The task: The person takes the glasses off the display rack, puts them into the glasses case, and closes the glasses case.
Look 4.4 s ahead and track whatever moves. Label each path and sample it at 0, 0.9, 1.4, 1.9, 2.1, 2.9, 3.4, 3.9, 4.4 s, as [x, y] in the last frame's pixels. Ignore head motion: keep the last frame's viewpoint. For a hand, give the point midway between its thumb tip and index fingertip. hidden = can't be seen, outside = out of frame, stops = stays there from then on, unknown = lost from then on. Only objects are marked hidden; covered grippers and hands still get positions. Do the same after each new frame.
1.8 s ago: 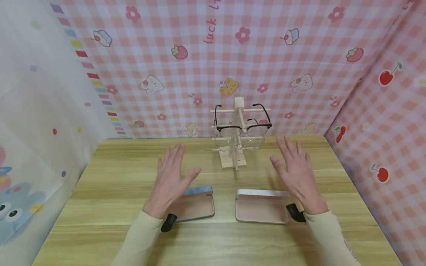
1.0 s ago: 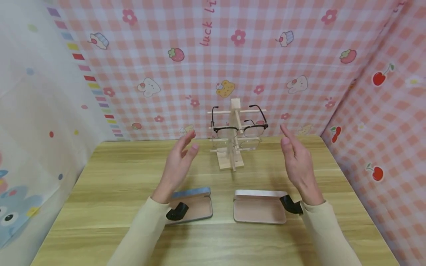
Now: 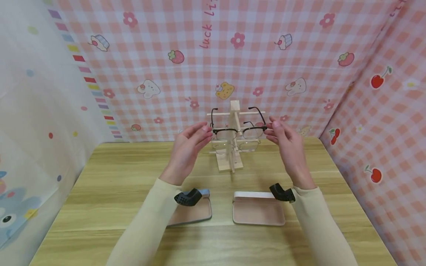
black-framed glasses: [240, 132] [239, 132] [240, 132] [241, 134] [241, 136] [233, 149] [228, 154] [226, 158] [221, 162]
left hand: [206, 126] [213, 125] [211, 124] [209, 125] [209, 126] [200, 140] [198, 148] [196, 154] [193, 157]
right hand: [268, 121] [261, 119] [263, 119] [266, 121] [267, 122] [260, 134] [255, 141] [251, 148] [246, 156]

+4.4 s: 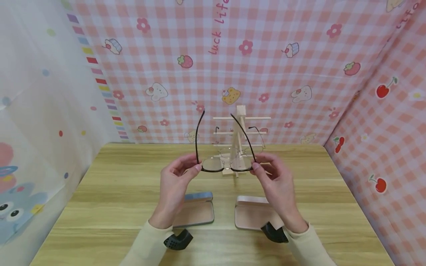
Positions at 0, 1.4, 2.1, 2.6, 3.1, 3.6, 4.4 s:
black-framed glasses: [227, 166] [221, 169] stops
left hand: [199, 159] [193, 164] [193, 164] [194, 164] [194, 165] [195, 167] [195, 170]
right hand: [251, 160] [241, 169] [240, 170] stops

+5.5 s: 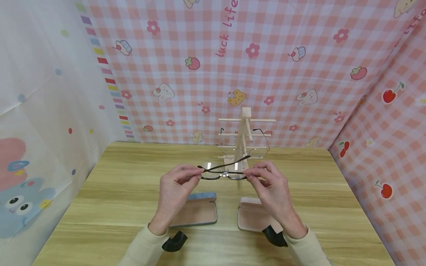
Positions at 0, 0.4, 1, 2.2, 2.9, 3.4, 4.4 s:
black-framed glasses: [224, 173] [224, 174] [224, 174] [222, 176] [216, 179] [213, 182] [200, 194]
left hand: [201, 172] [202, 172] [202, 174] [201, 175] [193, 180] [189, 182] [176, 190]
right hand: [243, 174] [243, 174] [243, 174] [242, 175] [237, 178] [234, 181] [223, 188]

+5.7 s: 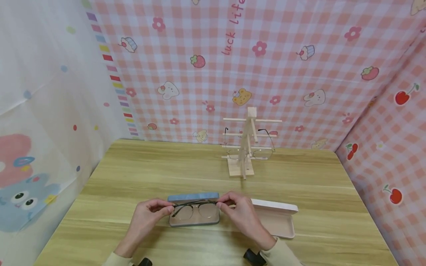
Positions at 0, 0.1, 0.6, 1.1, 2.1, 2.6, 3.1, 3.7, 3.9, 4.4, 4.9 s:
left hand: [174, 204] [174, 204] [175, 206] [175, 206] [171, 204] [162, 190] [170, 188] [175, 192] [175, 193] [175, 195] [174, 198]
right hand: [216, 201] [216, 201] [215, 202] [214, 203] [217, 203] [217, 199] [213, 189] [211, 189] [211, 190] [211, 192] [210, 197]

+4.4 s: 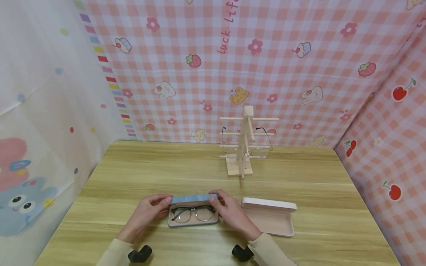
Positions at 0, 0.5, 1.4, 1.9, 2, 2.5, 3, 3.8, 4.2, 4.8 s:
left hand: [173, 196] [173, 198] [173, 204] [173, 206] [173, 207] [174, 209] [169, 191] [188, 173] [201, 163] [213, 152]
right hand: [209, 192] [209, 197] [209, 206] [209, 209] [209, 211] [209, 215] [217, 200] [250, 178] [263, 166] [276, 151]

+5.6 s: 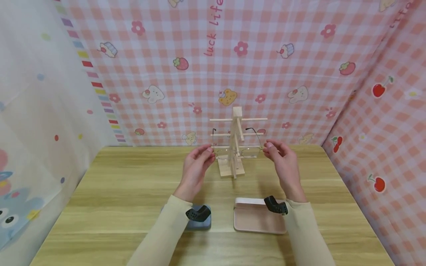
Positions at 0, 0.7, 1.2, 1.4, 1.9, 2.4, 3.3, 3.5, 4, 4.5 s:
thin gold wire-framed glasses: [236, 151] [238, 151] [238, 151] [238, 152] [239, 156] [240, 162] [238, 171] [238, 172] [239, 174] [240, 176]
left hand: [211, 147] [213, 146] [212, 146] [212, 146] [213, 149] [214, 154] [211, 160] [211, 162] [212, 164] [213, 166]
right hand: [264, 142] [258, 141] [258, 140] [259, 140] [261, 143] [261, 149] [260, 158] [260, 160] [262, 165] [263, 168]

